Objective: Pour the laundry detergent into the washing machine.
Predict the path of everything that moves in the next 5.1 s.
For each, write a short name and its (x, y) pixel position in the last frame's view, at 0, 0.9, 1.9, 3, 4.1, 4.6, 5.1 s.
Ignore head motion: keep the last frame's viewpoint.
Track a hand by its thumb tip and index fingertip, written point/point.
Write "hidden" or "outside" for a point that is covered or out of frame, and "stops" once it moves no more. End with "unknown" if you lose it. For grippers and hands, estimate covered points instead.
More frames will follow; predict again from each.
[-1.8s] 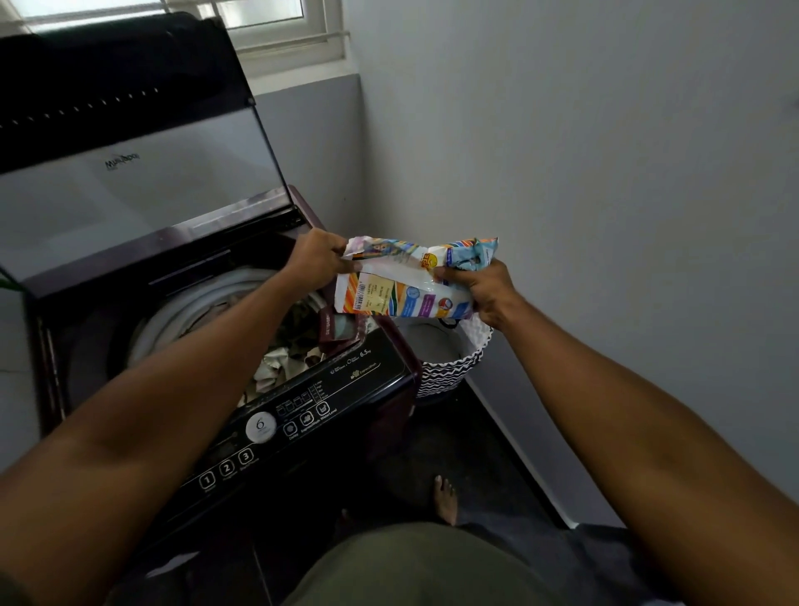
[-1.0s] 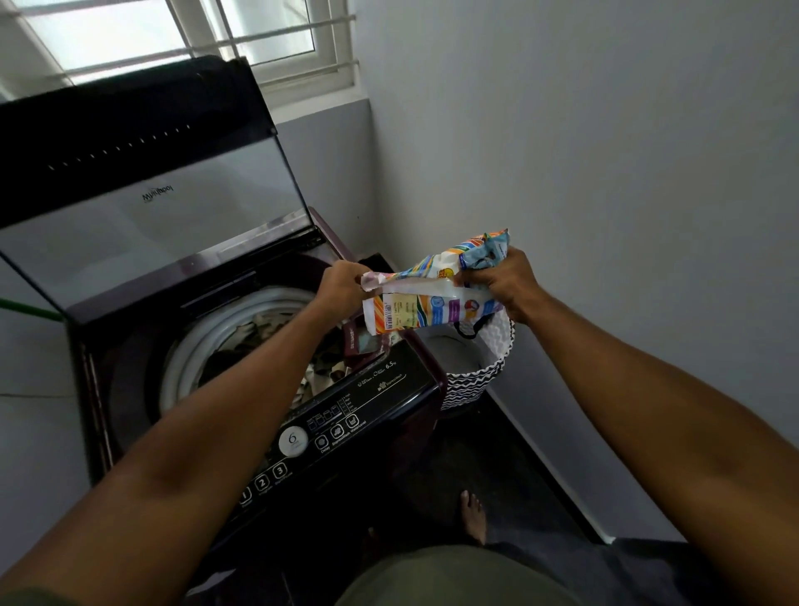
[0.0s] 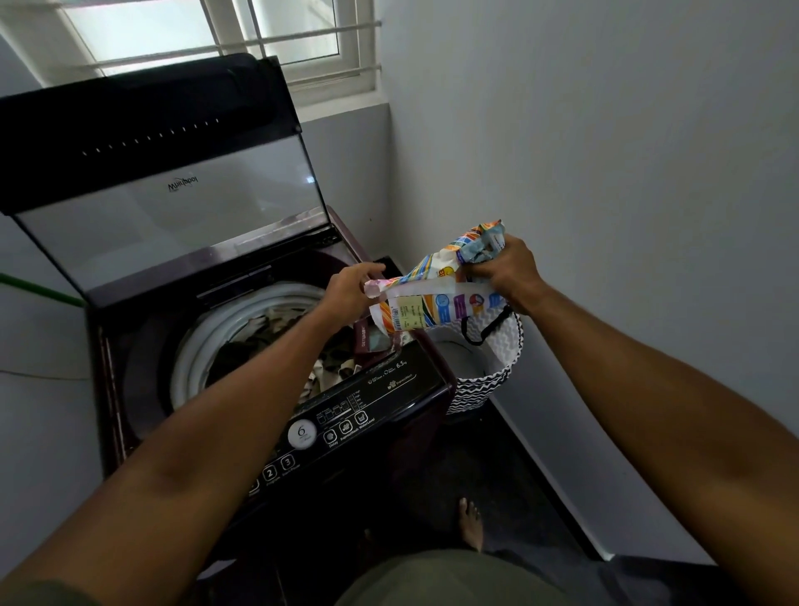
colorful laundry detergent pouch: (434, 285) (423, 285) (425, 283) (435, 286) (418, 267) (412, 274) (423, 257)
left hand: (385, 297)/(384, 277) (377, 298)/(378, 285) (376, 305)/(377, 278) (383, 303)/(379, 272) (434, 221)/(442, 156) (416, 240)/(403, 179) (395, 236)/(381, 241)
right hand: (461, 271)/(472, 248) (448, 272)/(460, 248) (447, 269)/(457, 243) (457, 278)/(469, 253) (439, 276)/(494, 267) (426, 275)/(433, 290) (434, 247)/(438, 248)

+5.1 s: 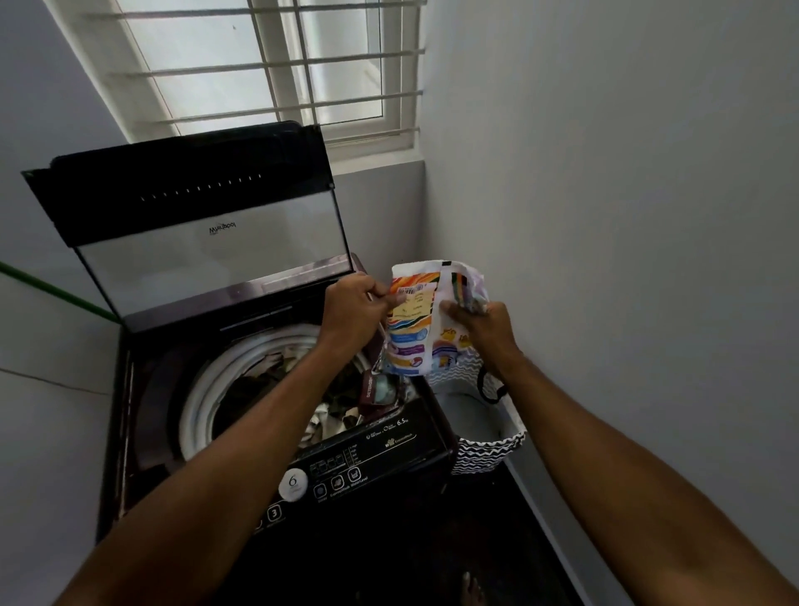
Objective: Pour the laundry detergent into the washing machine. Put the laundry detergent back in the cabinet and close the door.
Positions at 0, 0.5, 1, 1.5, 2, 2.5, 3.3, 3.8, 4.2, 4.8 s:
colorful laundry detergent pouch: (431, 317) (424, 330) (416, 324) (412, 280) (358, 48) hidden hidden hidden hidden hidden
left hand: (403, 296)/(390, 300) (388, 304)/(386, 307) (392, 303)/(385, 293) (378, 284)/(358, 253) (301, 127)/(252, 67) outside unknown
right hand: (444, 308)/(449, 309) (426, 363)/(428, 341) (411, 380)/(407, 347) (403, 338)/(405, 311) (334, 152)/(342, 127) outside unknown

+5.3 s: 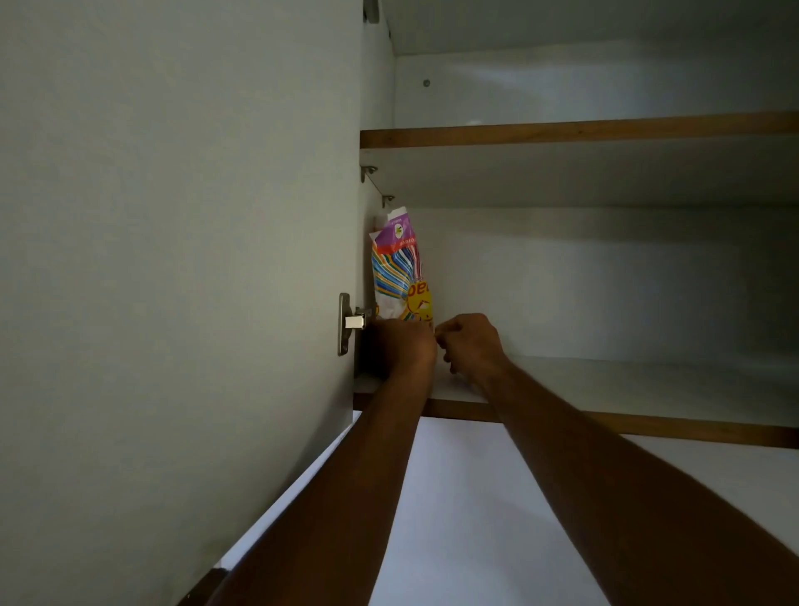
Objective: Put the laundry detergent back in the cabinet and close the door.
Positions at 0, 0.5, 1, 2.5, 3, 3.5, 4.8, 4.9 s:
colorful laundry detergent pouch: (402, 285) (403, 282) (415, 279) (290, 305) hidden hidden hidden hidden
brown wooden cabinet door: (175, 275) (175, 275) (175, 275) (175, 275) (175, 275) outside (520, 135) (529, 139)
left hand: (412, 324)/(389, 320) (434, 326)/(369, 308) (436, 316)/(399, 300) (738, 359)/(791, 331) unknown
right hand: (438, 336)/(431, 339) (453, 351)/(457, 352) (476, 333)/(470, 318) outside unknown

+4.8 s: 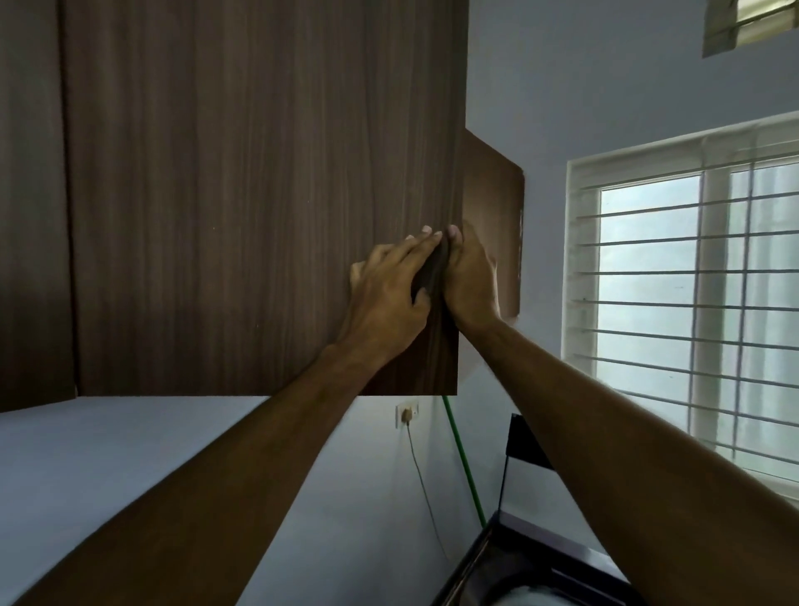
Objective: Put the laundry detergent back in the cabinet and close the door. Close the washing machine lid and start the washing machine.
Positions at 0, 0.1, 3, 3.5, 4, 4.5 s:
brown wooden cabinet door: (268, 200) (262, 197) (238, 245) (446, 313) stops
left hand: (426, 287)/(431, 227) (423, 286)/(428, 232) (364, 303)/(360, 284) (421, 341)/(424, 324) (505, 379)/(509, 369) (542, 405)/(545, 397)
right hand: (458, 228)/(440, 249) (450, 234)/(434, 254) (371, 291)/(373, 285) (442, 340)/(452, 332) (551, 380)/(563, 375) (590, 398)/(601, 393)

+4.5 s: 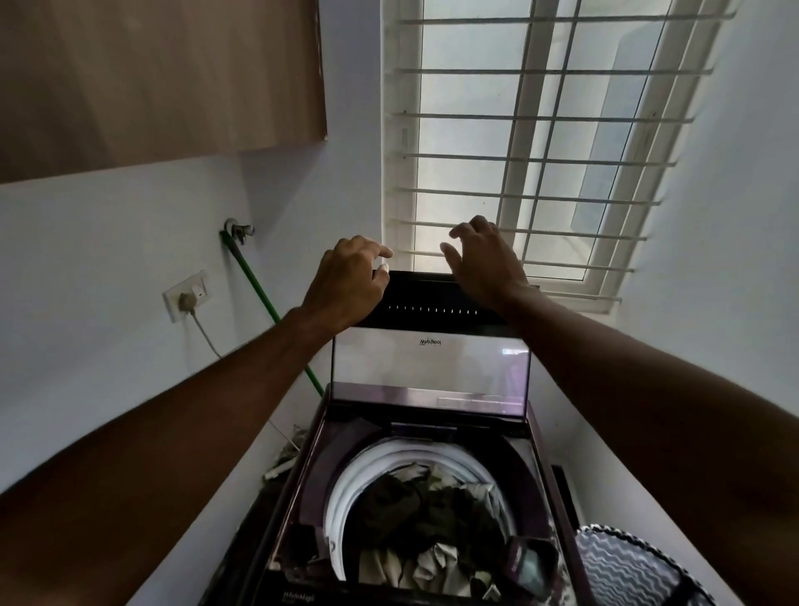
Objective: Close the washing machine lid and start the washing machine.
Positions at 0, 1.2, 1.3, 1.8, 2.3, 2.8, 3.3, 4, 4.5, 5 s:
glass washing machine lid: (431, 340) (432, 334) (433, 334) (432, 339) (431, 350) (430, 369) (418, 439) (419, 485) stops
left hand: (385, 266)/(387, 253) (420, 275)/(418, 264) (420, 272)/(419, 270) (422, 277)/(414, 274) (421, 309)/(415, 311) (428, 346)/(399, 361) (404, 476)/(389, 457) (393, 578)/(385, 534) (392, 584)/(388, 527) (393, 580)/(388, 527)
right hand: (446, 245)/(456, 235) (438, 274)/(444, 270) (435, 276)/(439, 279) (432, 278)/(436, 287) (433, 307)/(452, 317) (426, 342)/(442, 357) (425, 471)/(437, 456) (418, 595)/(433, 542) (415, 602)/(429, 538) (417, 604)/(425, 543)

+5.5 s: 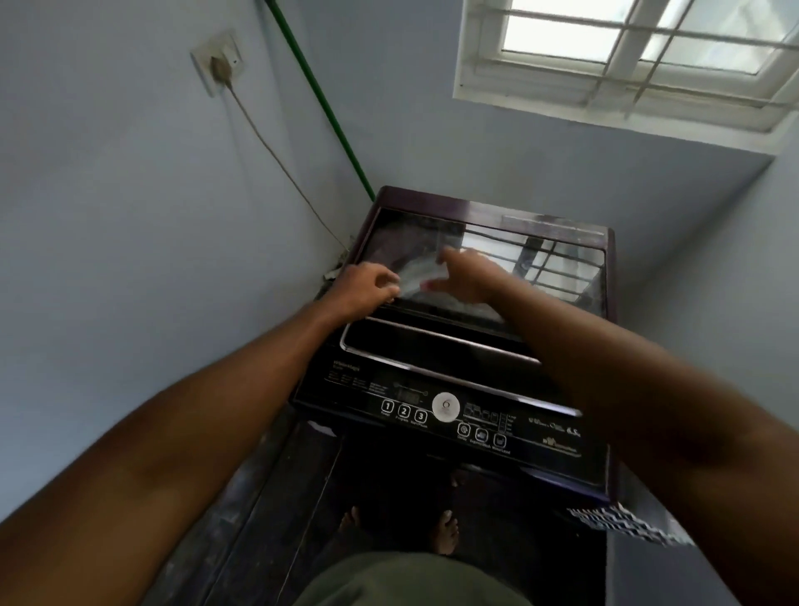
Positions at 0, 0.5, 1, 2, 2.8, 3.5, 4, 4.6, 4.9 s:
left hand: (397, 293)/(395, 283) (234, 108)/(221, 82) (200, 59)/(185, 38) (220, 68)/(218, 29) (239, 38)/(228, 23) (342, 48)/(336, 35) (374, 141)/(372, 124) (382, 294)/(385, 276) (380, 350)/(384, 319)
right hand: (421, 287)/(439, 267) (296, 98)/(307, 57) (231, 61)/(249, 40) (224, 77)/(231, 66) (261, 52)/(264, 33) (366, 47)/(382, 20) (419, 148)/(440, 118) (426, 295)/(444, 261) (408, 344)/(425, 311)

